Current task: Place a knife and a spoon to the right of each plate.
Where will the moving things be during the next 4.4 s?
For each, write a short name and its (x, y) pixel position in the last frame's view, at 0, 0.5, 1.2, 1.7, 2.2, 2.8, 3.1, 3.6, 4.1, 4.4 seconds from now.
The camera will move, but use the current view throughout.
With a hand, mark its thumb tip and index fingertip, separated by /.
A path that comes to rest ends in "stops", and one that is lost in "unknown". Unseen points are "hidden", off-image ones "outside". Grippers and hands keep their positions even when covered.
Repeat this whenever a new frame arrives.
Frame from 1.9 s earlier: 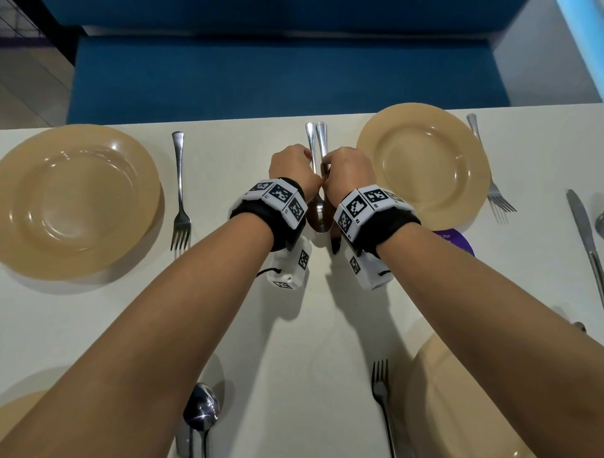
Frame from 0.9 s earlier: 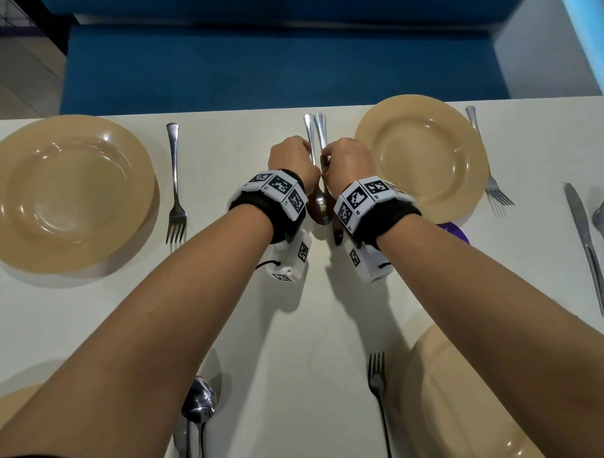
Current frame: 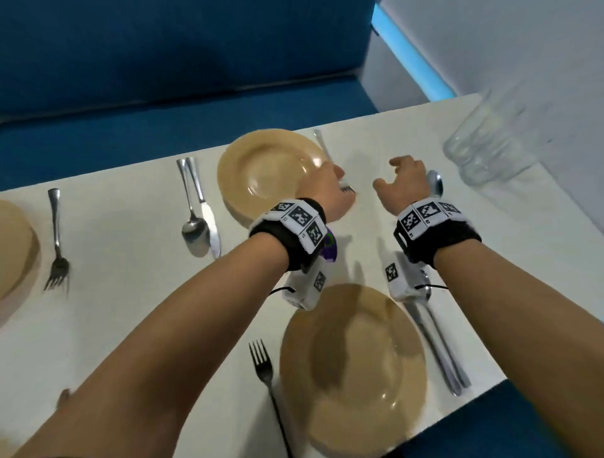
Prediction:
metal spoon: (435, 186) (433, 213) (429, 214) (439, 205) (333, 180) (143, 218) (80, 233) outside outside outside
metal table knife: (425, 213) (422, 216) (419, 214) (417, 202) (306, 170) (104, 248) (33, 262) outside outside outside
left hand: (349, 186)/(338, 170) (437, 220)/(426, 224) (431, 212)/(420, 208) (430, 208)/(424, 215) (318, 186)/(322, 207) (107, 253)/(105, 295) (36, 278)/(28, 315) outside outside outside
right hand: (375, 178)/(390, 160) (443, 222)/(441, 219) (435, 228)/(431, 232) (440, 221)/(443, 220) (332, 197)/(335, 192) (124, 243)/(122, 242) (39, 263)/(70, 243) outside outside outside

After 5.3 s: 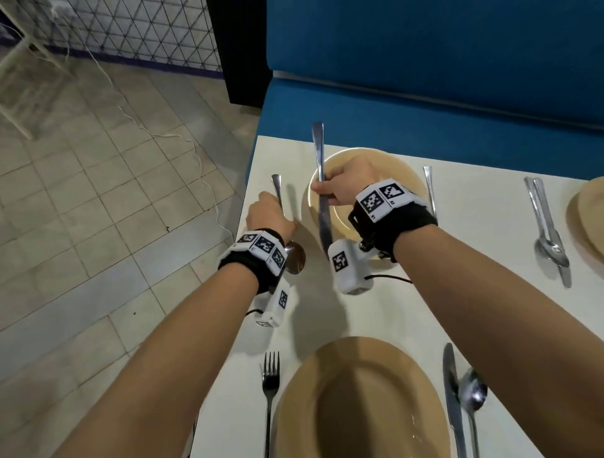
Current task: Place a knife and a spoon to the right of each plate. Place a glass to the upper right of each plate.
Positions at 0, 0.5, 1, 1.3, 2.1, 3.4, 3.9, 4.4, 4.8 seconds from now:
metal spoon: (284, 222) (263, 216) (264, 210) (272, 205) (282, 192) (285, 187) stops
metal table knife: (322, 189) (279, 197) (279, 216) (288, 209) (294, 201) stops
left hand: (294, 221)/(274, 202) (268, 214)/(260, 202) (258, 208)/(262, 196) (268, 202)/(271, 190) (275, 187)/(281, 176) (274, 175)/(284, 169) (274, 178)/(283, 171) (286, 177)/(284, 162) (520, 184)/(500, 159)
right hand: (307, 186)/(316, 191) (293, 200)/(289, 194) (275, 207)/(274, 192) (285, 198)/(285, 192) (293, 182)/(291, 179) (291, 181)/(289, 176) (291, 179)/(288, 173) (310, 177)/(308, 165) (569, 187)/(577, 176)

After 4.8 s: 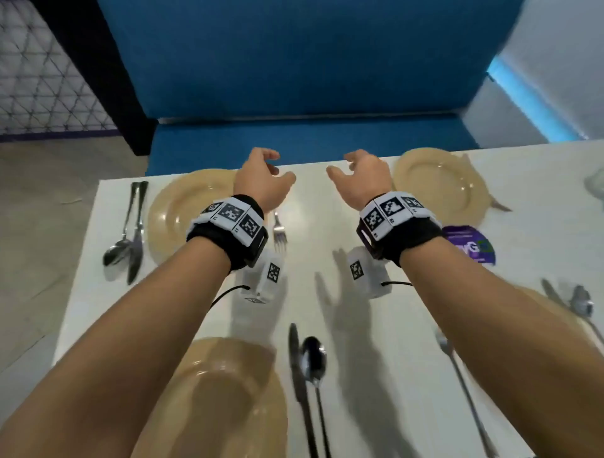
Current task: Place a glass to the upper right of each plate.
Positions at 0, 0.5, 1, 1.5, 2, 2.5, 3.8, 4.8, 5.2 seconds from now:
clear drinking glass: hidden outside outside outside (506, 191) (281, 220) (147, 266) (144, 255) (144, 255)
clear drinking glass: hidden outside outside outside (567, 177) (371, 203) (262, 292) (265, 304) (265, 306)
left hand: (287, 171)/(274, 155) outside/(594, 159) outside outside (563, 200)/(536, 170) (324, 223)/(283, 197) (159, 289)/(120, 251) (154, 277)/(115, 240) (152, 277)/(115, 242)
right hand: (326, 165)/(341, 155) outside outside outside (581, 190)/outside (370, 224)/(387, 190) (247, 324)/(258, 276) (252, 337)/(261, 288) (253, 337)/(265, 286)

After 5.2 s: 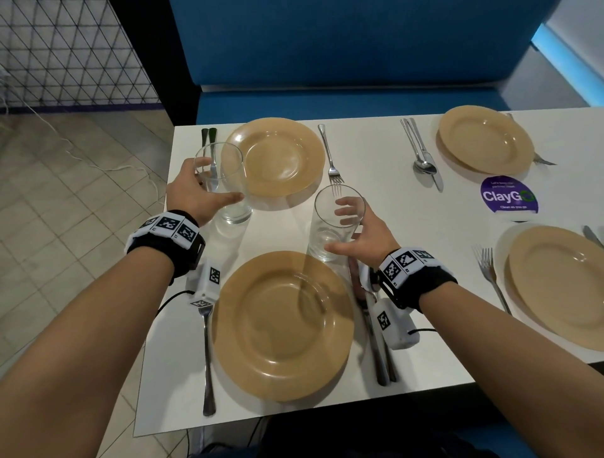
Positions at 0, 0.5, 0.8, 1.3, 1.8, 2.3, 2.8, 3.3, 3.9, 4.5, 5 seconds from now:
clear drinking glass: (226, 182) (222, 184) (221, 184) (237, 203) (237, 203) (237, 203) (237, 203) (237, 203) (237, 203) hidden hidden
clear drinking glass: outside outside outside outside outside outside outside (603, 139) (477, 170) (469, 167) (469, 166)
clear drinking glass: outside outside outside outside outside outside outside outside (558, 186) (560, 192) (564, 200)
left hand: (244, 192)/(212, 163) (238, 194)/(205, 165) (238, 194)/(204, 164) (267, 150)/(223, 124) (597, 74)/(559, 60) outside outside outside (533, 173)/(494, 152) (520, 172)/(480, 148) (520, 169)/(479, 148)
right hand: (326, 246)/(336, 205) (326, 244)/(337, 204) (327, 244)/(337, 203) (362, 211)/(374, 161) outside outside outside outside (583, 192)/outside (585, 201)/outside (594, 213)/outside

